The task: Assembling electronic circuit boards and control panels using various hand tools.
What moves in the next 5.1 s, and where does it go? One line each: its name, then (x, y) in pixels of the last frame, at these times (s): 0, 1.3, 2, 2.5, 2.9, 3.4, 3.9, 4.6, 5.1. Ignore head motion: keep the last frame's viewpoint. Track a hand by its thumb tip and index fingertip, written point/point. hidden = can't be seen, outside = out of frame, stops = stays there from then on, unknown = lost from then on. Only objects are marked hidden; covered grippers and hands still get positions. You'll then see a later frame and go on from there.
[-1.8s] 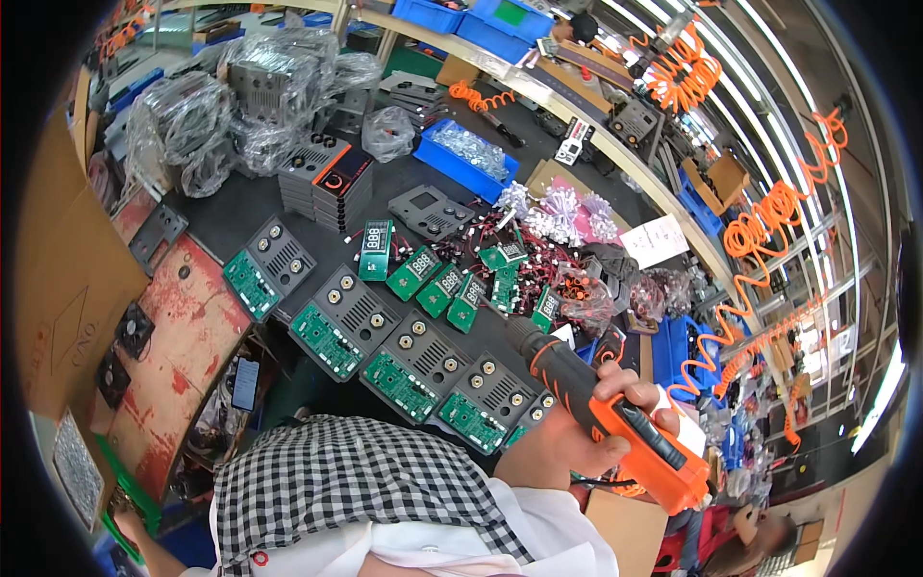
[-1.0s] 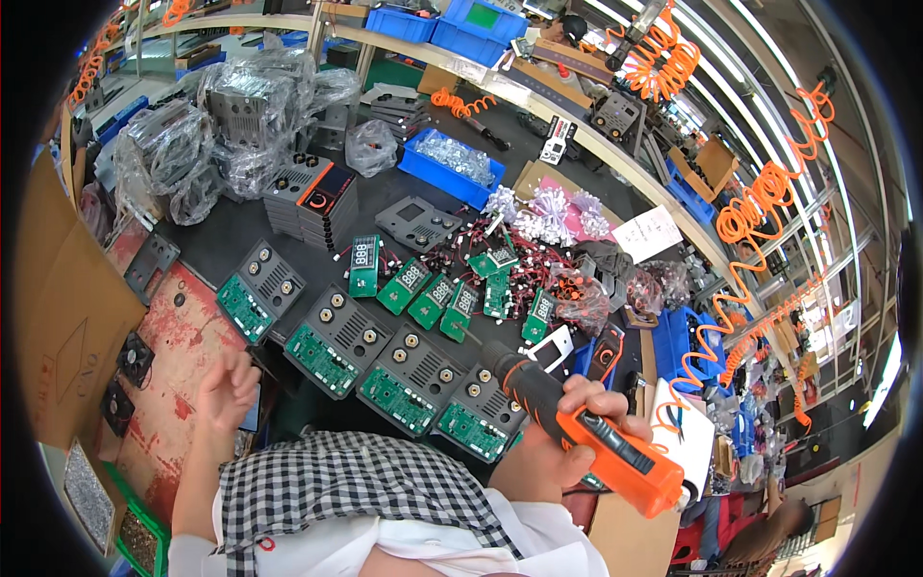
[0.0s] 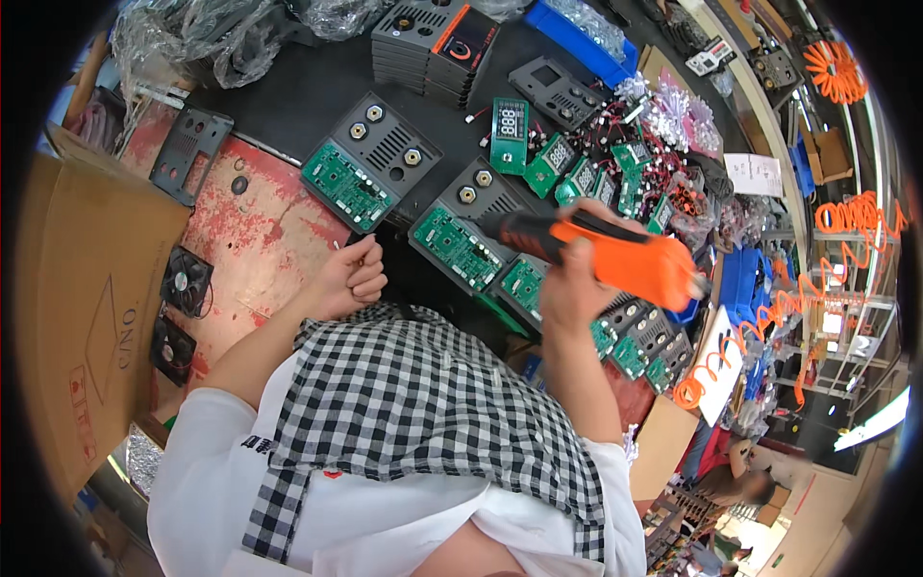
orange and black electric screwdriver: (584, 250) (613, 298) (616, 293) (604, 298) (597, 259) (556, 216) (522, 251) (503, 190) (569, 292)
left hand: (368, 238)/(359, 264) (419, 249)/(421, 247) (415, 249)/(417, 267) (417, 252)/(416, 272) (408, 252)/(420, 273) (437, 239)/(441, 248) (438, 241)/(440, 250) (436, 241)/(436, 248) (415, 264)/(427, 265)
right hand: (575, 244)/(615, 221) (615, 305)/(642, 270) (591, 298)/(631, 263) (567, 324)/(597, 260) (576, 253)/(627, 229) (533, 211)/(572, 180) (463, 259)/(484, 210) (452, 213)/(467, 172) (524, 302)/(570, 260)

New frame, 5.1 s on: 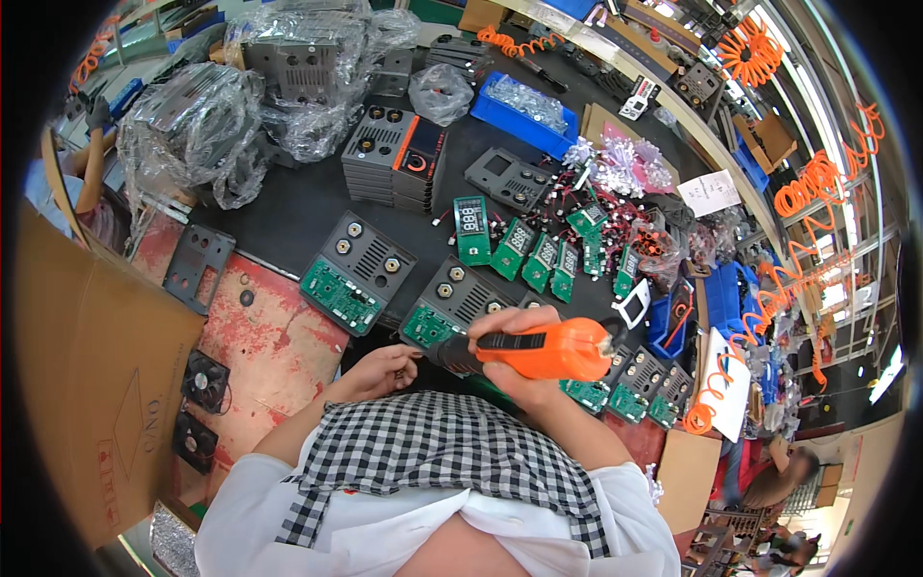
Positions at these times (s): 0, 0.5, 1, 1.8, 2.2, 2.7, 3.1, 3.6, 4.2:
orange and black electric screwdriver: (519, 352) (544, 355) (530, 349) (482, 312) (446, 328) (502, 345) (469, 357) (442, 329) (429, 303)
left hand: (406, 357)/(418, 356) (403, 348)/(403, 352) (407, 353)/(416, 366) (426, 336)/(424, 341) (423, 343)/(423, 338) (410, 350)/(415, 351) (374, 339)/(381, 340) (361, 334)/(362, 337) (356, 327)/(364, 333)
right hand: (486, 367)/(514, 327) (516, 371)/(543, 328) (515, 365)/(540, 319) (457, 323)/(478, 286) (406, 349)/(413, 316) (469, 359)/(497, 315) (444, 370)/(474, 329) (435, 351)/(470, 296) (434, 317)/(458, 267)

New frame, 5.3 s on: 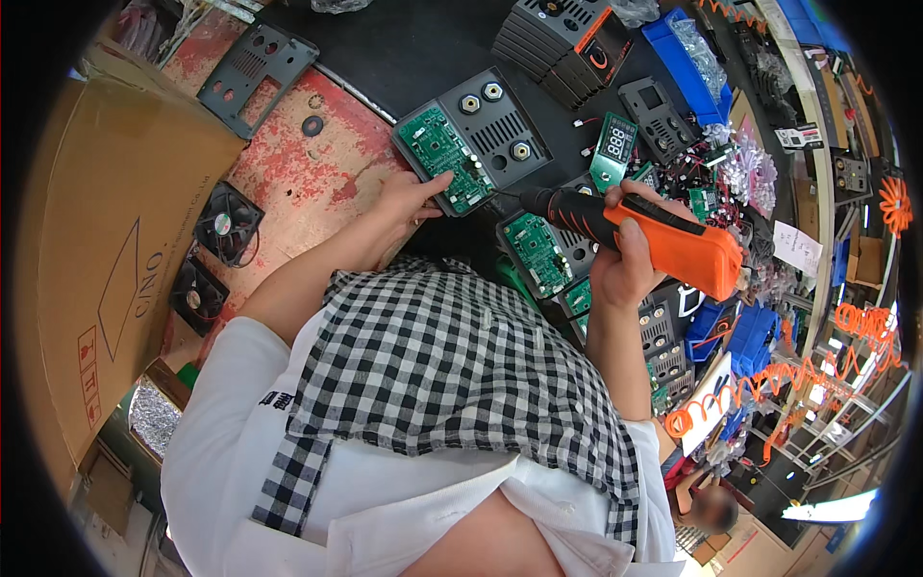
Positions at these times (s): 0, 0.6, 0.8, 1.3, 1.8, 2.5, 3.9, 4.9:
orange and black electric screwdriver: (637, 234) (626, 205) (628, 189) (592, 141) (608, 163) (633, 293) (627, 236) (645, 240)
left hand: (449, 174)/(448, 182) (451, 175)/(449, 184) (451, 169)/(448, 177) (445, 170)/(445, 172) (436, 147)/(436, 152) (469, 234)/(479, 235) (465, 162)/(478, 177) (467, 177)/(475, 186)
right hand: (625, 222)/(665, 200) (576, 197)/(621, 166) (575, 175)/(590, 158) (532, 158)/(537, 139) (551, 168)/(577, 119) (651, 306)/(688, 258) (614, 229)/(648, 195) (637, 240)/(673, 207)

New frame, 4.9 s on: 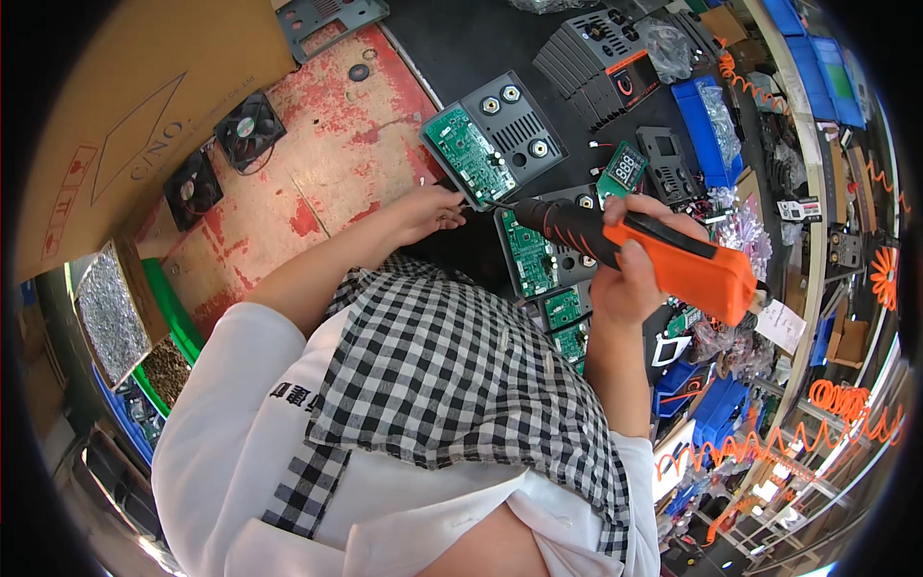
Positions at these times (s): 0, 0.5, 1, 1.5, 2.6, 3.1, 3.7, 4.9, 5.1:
orange and black electric screwdriver: (637, 250) (652, 234) (635, 207) (630, 134) (627, 90) (677, 167) (664, 187) (613, 133) (598, 116)
left hand: (458, 190)/(464, 201) (452, 162)/(461, 172) (452, 167)/(451, 187) (448, 153)/(449, 174) (460, 166)/(457, 182) (431, 157)/(439, 169) (449, 162)/(455, 170) (480, 181)/(467, 184) (480, 186)/(462, 184)
right hand: (630, 247)/(670, 218) (656, 231)/(701, 207) (641, 208)/(689, 178) (615, 109)/(650, 99) (559, 84)/(574, 61) (668, 164)/(705, 129) (677, 179)/(707, 154) (546, 132)/(589, 88) (524, 117)/(539, 81)

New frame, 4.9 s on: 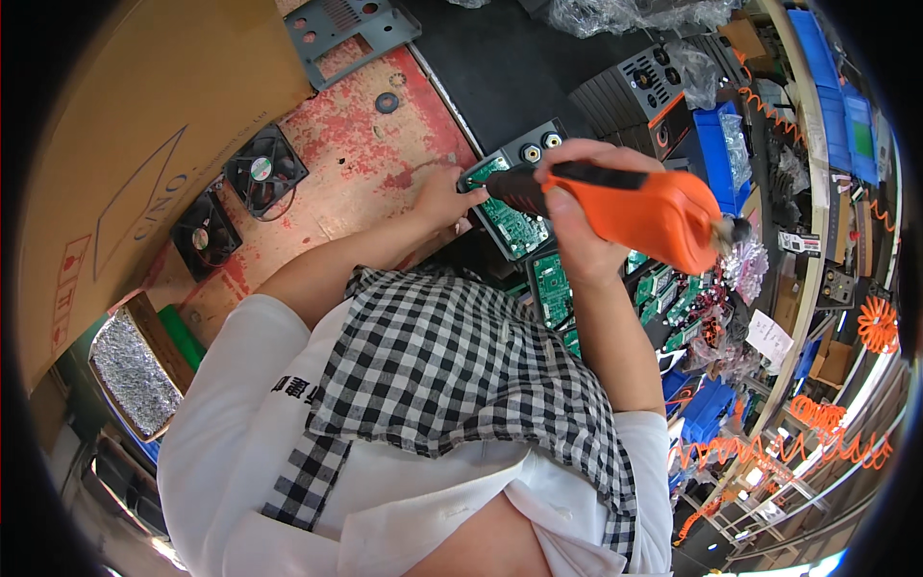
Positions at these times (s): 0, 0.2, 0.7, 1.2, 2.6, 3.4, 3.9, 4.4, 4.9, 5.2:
orange and black electric screwdriver: (613, 206) (600, 189) (672, 354) (636, 345) outside (300, 539) hidden hidden hidden hidden
left hand: (485, 192)/(472, 192) (485, 194)/(468, 190) (464, 169)/(448, 164) (264, 212)/(288, 214) (434, 411)/(438, 409) (419, 358)/(416, 348) (423, 344)/(417, 335) (441, 385)/(435, 379) (454, 375)/(446, 369) (455, 369)/(446, 362)
right hand: (546, 197)/(595, 155) (525, 184)/(542, 146) (653, 356)/(708, 315) (647, 363)/(687, 314) outside (322, 514)/(317, 506) (471, 527)/(467, 529) (470, 508)/(471, 519) (467, 508)/(472, 511) (474, 532)/(478, 533)

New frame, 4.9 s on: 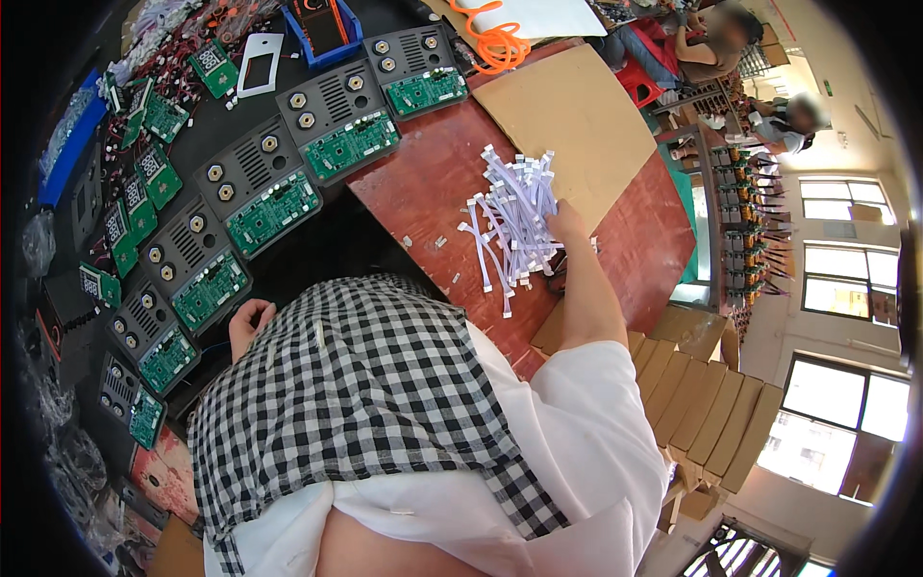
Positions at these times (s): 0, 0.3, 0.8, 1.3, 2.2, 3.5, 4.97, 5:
bunch of white ribbon cables: (539, 195) (554, 199) (604, 177) (629, 184) (385, 174) (266, 221) (250, 234) (251, 232)
single white ribbon cable: hidden hidden hidden hidden hidden (532, 98) (472, 80) (470, 82)
left hand: (271, 304)/(271, 311) (266, 304)/(265, 313) (272, 306)/(270, 313) (274, 299)/(273, 307) (393, 231)/(397, 180) (270, 207)/(292, 209) (253, 225)/(272, 225) (255, 223)/(274, 224)
right hand: (546, 218)/(557, 208) (577, 211)/(583, 204) (616, 197)/(620, 191) (635, 203)/(643, 200) (401, 187)/(401, 189) (558, 114)/(560, 112) (457, 87)/(467, 81) (456, 88)/(468, 82)

